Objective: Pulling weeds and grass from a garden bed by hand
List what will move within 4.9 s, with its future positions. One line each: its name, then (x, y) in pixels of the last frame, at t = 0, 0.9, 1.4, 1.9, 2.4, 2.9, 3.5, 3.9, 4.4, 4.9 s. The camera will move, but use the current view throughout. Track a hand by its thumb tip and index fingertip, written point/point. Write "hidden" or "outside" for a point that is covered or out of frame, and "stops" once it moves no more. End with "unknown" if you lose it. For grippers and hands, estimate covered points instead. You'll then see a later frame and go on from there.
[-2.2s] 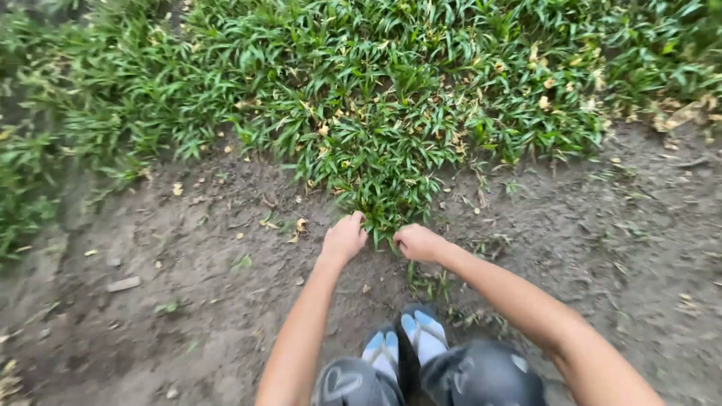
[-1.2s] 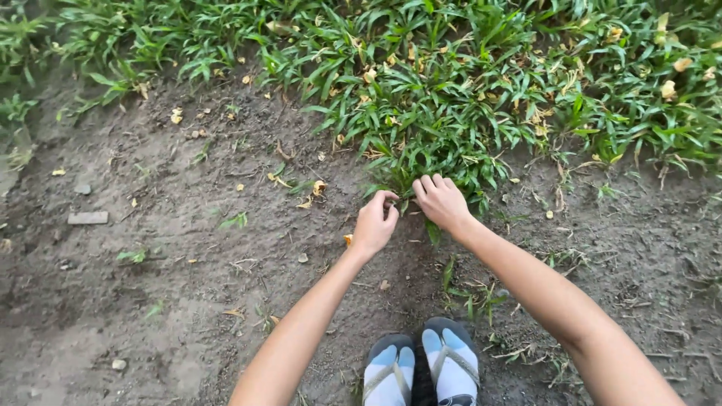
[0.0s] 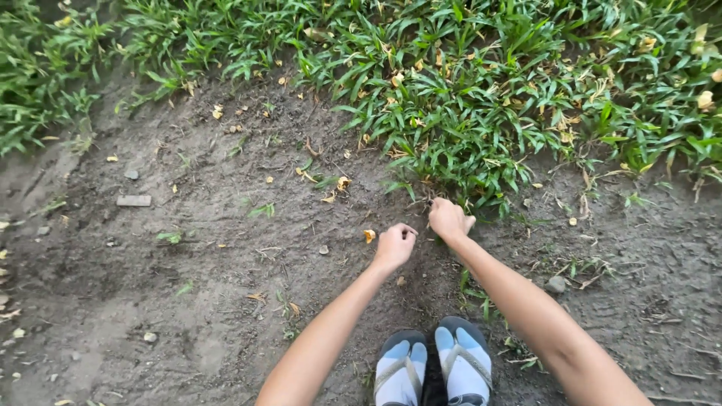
bunch of green weeds with roots: (438, 208) (426, 247) (381, 246) (396, 248) (400, 255) (407, 255) (405, 256) (453, 255) (428, 259) (410, 255)
left hand: (411, 234)/(418, 236) (429, 233)/(440, 237) (374, 226)/(385, 230) (389, 229)/(401, 235) (391, 233)/(404, 239) (399, 231)/(414, 239) (398, 233)/(411, 239) (455, 235)/(458, 239) (416, 234)/(421, 238) (398, 230)/(408, 235)
right hand: (436, 205)/(430, 211) (427, 248)/(423, 252) (422, 248)/(401, 224) (439, 196)/(442, 191) (445, 199)/(447, 204) (449, 198)/(445, 202) (450, 207)/(444, 209) (544, 231)/(538, 231) (450, 251)/(441, 247) (454, 214)/(447, 198)

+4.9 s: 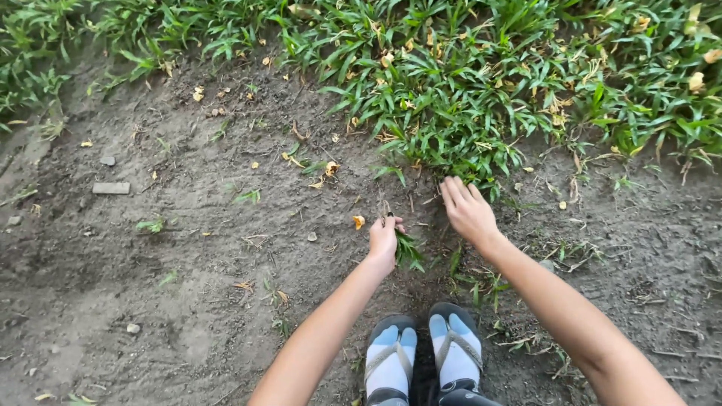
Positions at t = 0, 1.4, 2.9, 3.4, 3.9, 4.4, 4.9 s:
bunch of green weeds with roots: (403, 242) (432, 238) (449, 240) (428, 239) (428, 239) (441, 243) (421, 232)
left hand: (391, 217)/(400, 222) (428, 214)/(429, 218) (450, 217)/(447, 216) (424, 214)/(427, 216) (426, 213)/(428, 217) (436, 216)/(432, 221) (418, 216)/(417, 216)
right hand: (447, 200)/(440, 184) (451, 230)/(443, 217) (460, 236)/(450, 223) (489, 187)/(479, 174) (503, 180)/(503, 182) (502, 213)/(494, 217) (448, 226)/(439, 218)

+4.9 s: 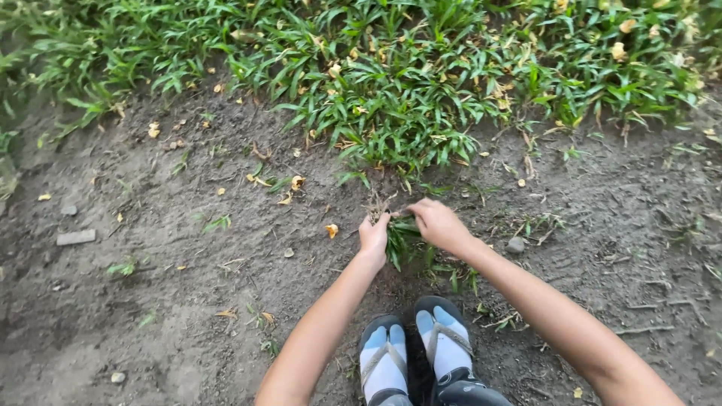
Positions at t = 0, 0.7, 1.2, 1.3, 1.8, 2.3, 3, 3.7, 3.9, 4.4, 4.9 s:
bunch of green weeds with roots: (394, 229) (394, 233) (398, 234) (390, 232) (368, 235) (386, 225) (345, 232) (368, 224) (364, 219) (348, 227) (356, 220)
left hand: (389, 214)/(388, 214) (386, 219)/(382, 222) (402, 206)/(398, 213) (391, 208)/(389, 213) (360, 217)/(358, 222) (388, 204)/(383, 208) (339, 214)/(340, 218) (360, 214)/(357, 219) (363, 202)/(360, 207) (337, 215)/(334, 217) (348, 210)/(347, 214)
right hand: (418, 218)/(409, 212) (426, 209)/(425, 217) (406, 214)/(407, 217) (396, 214)/(398, 218) (404, 173)/(405, 175) (392, 205)/(389, 201) (356, 179)/(348, 174) (385, 199)/(380, 202) (371, 205)/(363, 207) (380, 147)/(373, 131) (393, 163)/(390, 165)

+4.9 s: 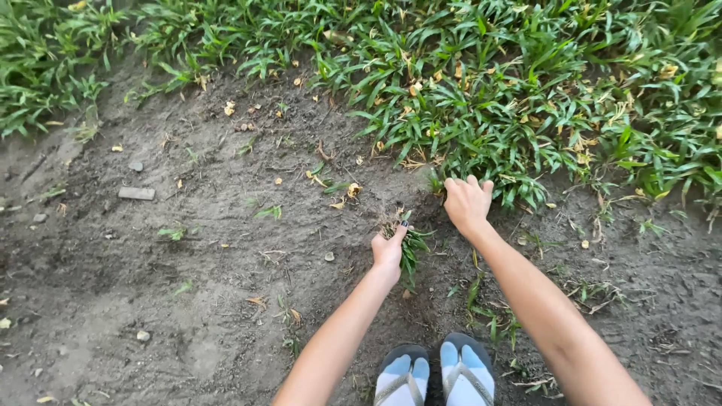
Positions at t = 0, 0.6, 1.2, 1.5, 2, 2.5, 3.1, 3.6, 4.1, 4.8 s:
bunch of green weeds with roots: (406, 240) (436, 244) (398, 243) (406, 246) (430, 243) (409, 244) (418, 240) (423, 234) (426, 238) (446, 237)
left hand: (400, 228)/(397, 231) (443, 225)/(434, 229) (392, 233)/(383, 237) (406, 231)/(392, 235) (438, 226)/(421, 229) (403, 235)/(396, 236) (419, 231)/(408, 233) (414, 226)/(403, 225) (416, 230)/(405, 230) (459, 226)/(442, 225)
right hand: (455, 191)/(452, 192) (447, 238)/(446, 244) (439, 196)/(442, 186) (456, 209)/(451, 211) (448, 233)/(450, 239) (464, 191)/(457, 179) (451, 217)/(450, 222) (460, 212)/(447, 194) (479, 186)/(480, 189) (460, 232)/(458, 236)

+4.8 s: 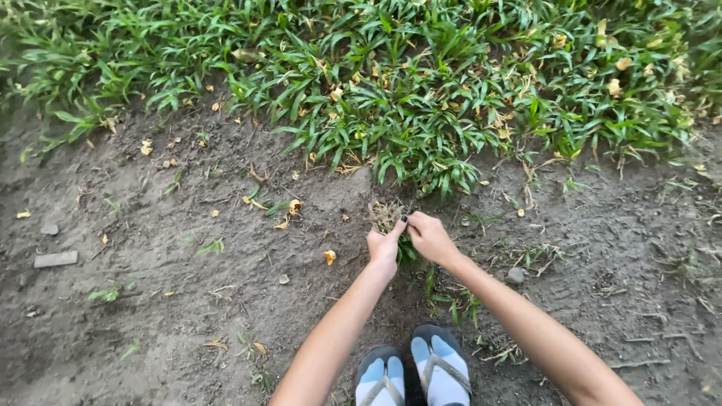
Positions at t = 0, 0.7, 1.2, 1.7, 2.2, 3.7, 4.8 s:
left hand: (406, 221)/(391, 223) (383, 231)/(370, 230) (384, 231)/(372, 231) (404, 220)/(387, 220) (394, 222)/(378, 222) (388, 225)/(373, 223) (404, 215)/(386, 214)
right hand: (409, 227)/(407, 231) (431, 161)/(427, 154) (440, 179)/(440, 184) (410, 230)/(407, 232) (443, 180)/(434, 166) (457, 169)/(458, 164) (417, 222)/(410, 224)

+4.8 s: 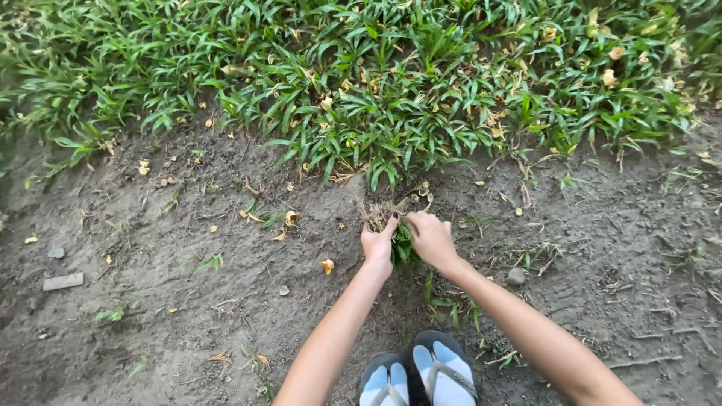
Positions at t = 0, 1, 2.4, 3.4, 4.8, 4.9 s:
bunch of green weeds with roots: (395, 235) (376, 238) (370, 235) (380, 227) (387, 233) (388, 233)
left hand: (399, 219)/(382, 219) (371, 235)/(355, 232) (363, 226)/(348, 227) (376, 213)/(355, 216) (386, 216)/(369, 216) (385, 217)/(371, 218)
right hand: (413, 226)/(406, 228) (408, 176)/(408, 180) (392, 159)/(394, 158) (411, 178)/(393, 164) (421, 173)/(409, 162) (423, 165)/(414, 152)

